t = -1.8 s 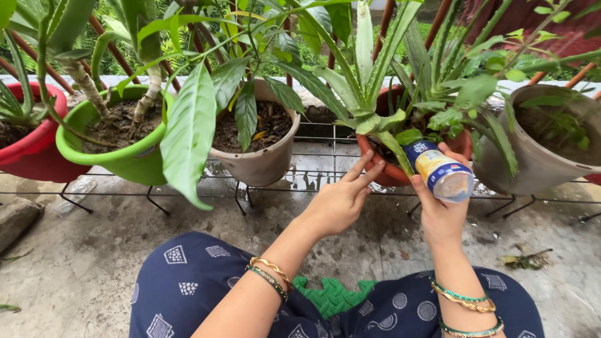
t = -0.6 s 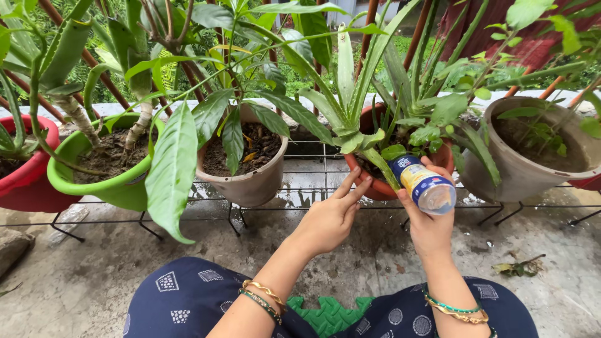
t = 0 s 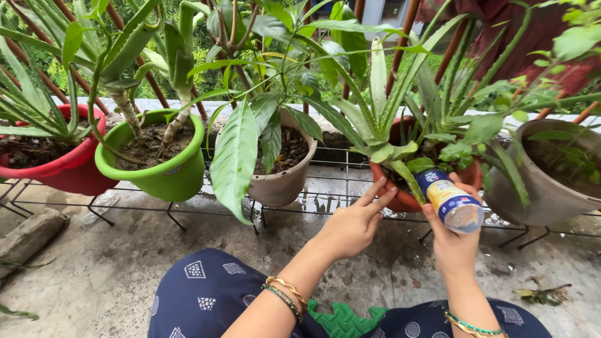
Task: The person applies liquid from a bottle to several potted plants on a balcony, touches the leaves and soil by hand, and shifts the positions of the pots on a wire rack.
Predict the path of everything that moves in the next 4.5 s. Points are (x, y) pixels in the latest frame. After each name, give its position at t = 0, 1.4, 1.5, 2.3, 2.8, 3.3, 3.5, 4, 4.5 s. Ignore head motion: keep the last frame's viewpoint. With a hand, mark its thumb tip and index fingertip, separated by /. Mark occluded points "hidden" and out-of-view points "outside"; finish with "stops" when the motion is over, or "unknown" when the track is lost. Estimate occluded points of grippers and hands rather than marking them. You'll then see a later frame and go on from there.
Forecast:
left hand: (379, 217)/(396, 190) (380, 217)/(397, 190) (379, 218)/(397, 190) (382, 213)/(398, 189) (384, 212)/(399, 187) (384, 212)/(400, 186) (386, 212)/(403, 187) (389, 210)/(404, 187) (392, 212)/(405, 190)

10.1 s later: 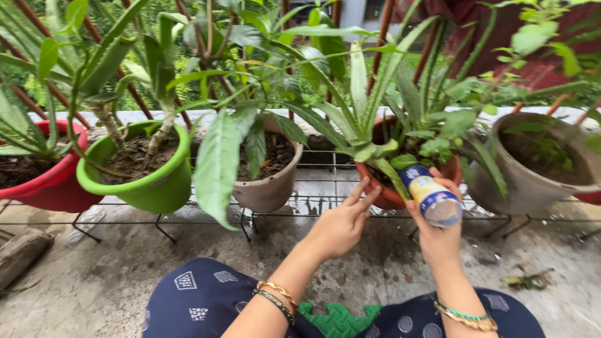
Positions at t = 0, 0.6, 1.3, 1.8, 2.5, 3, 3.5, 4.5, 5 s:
blue and yellow plastic bottle: (430, 195) (429, 195) (429, 195) (431, 194) (432, 194) (432, 194) (439, 196) stops
left hand: (366, 215)/(381, 188) (366, 215)/(378, 188) (368, 215)/(382, 187) (370, 215)/(385, 187) (371, 215)/(385, 188) (401, 193)/(401, 173) (405, 163)/(405, 160) (385, 142)/(384, 135) (386, 137)/(383, 132)
right hand: (408, 202)/(435, 180) (408, 203)/(434, 180) (408, 204)/(433, 180) (410, 204)/(435, 181) (409, 205)/(434, 180) (412, 204)/(436, 181) (415, 202)/(441, 178) (423, 199)/(444, 177) (422, 200)/(442, 178)

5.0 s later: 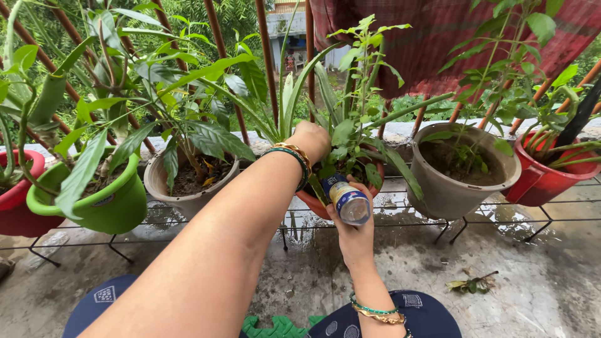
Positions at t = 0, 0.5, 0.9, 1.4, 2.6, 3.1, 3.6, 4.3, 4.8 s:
blue and yellow plastic bottle: (346, 198) (346, 198) (347, 198) (340, 202) (275, 214) (263, 224) (295, 246) (289, 269) (288, 267)
left hand: (317, 152)/(317, 147) (317, 159)/(319, 149) (321, 156)/(320, 151) (306, 208)/(314, 185) (289, 255)/(280, 211) (271, 249)/(272, 237) (273, 240)/(280, 227) (277, 172)/(275, 170) (283, 169)/(282, 169)
right hand: (329, 206)/(349, 185) (330, 206)/(349, 185) (329, 206)/(348, 186) (327, 218)/(346, 192) (310, 161)/(305, 161) (304, 154)/(299, 144) (295, 249)/(307, 229) (293, 282)/(313, 241) (282, 167)/(286, 157)

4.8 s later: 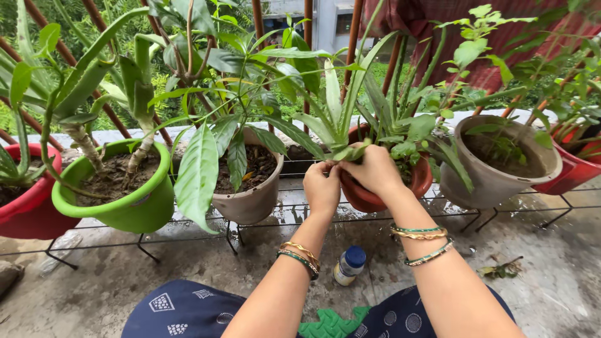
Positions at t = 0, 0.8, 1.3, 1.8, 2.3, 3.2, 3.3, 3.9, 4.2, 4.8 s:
left hand: (337, 165)/(333, 164) (340, 160)/(336, 159) (344, 163)/(344, 156) (345, 156)/(346, 152) (345, 152)/(343, 156) (341, 161)/(338, 160) (342, 161)/(339, 159) (339, 164)/(340, 164) (342, 165)/(344, 164) (323, 180)/(330, 181)
right hand: (342, 163)/(344, 153) (350, 159)/(352, 151) (354, 157)/(356, 149) (355, 155)/(358, 148) (356, 156)/(360, 149) (355, 159)/(354, 152) (353, 160)/(355, 152) (353, 158)/(354, 152) (353, 159)/(355, 151) (347, 163)/(354, 147)

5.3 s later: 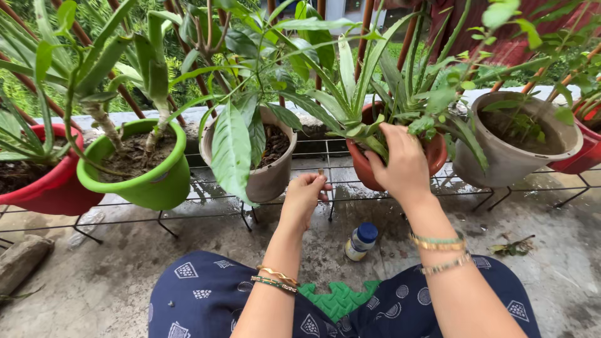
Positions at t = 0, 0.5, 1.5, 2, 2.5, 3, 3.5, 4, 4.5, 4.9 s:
blue and yellow plastic bottle: (361, 242) (363, 240) (381, 206) (425, 183) (433, 171) (430, 170) stops
left hand: (322, 176)/(326, 180) (333, 205)/(334, 203) (377, 222)/(375, 223) (355, 197)/(349, 199) (321, 180)/(323, 182) (317, 174)/(322, 172) (322, 177)/(324, 176) (314, 175)/(317, 169) (307, 167)/(313, 165) (313, 167)/(314, 153)
right hand: (369, 151)/(383, 125) (354, 255)/(373, 222) (382, 214)/(376, 204) (400, 192)/(431, 168) (409, 178)/(442, 158) (407, 180)/(436, 155) stops

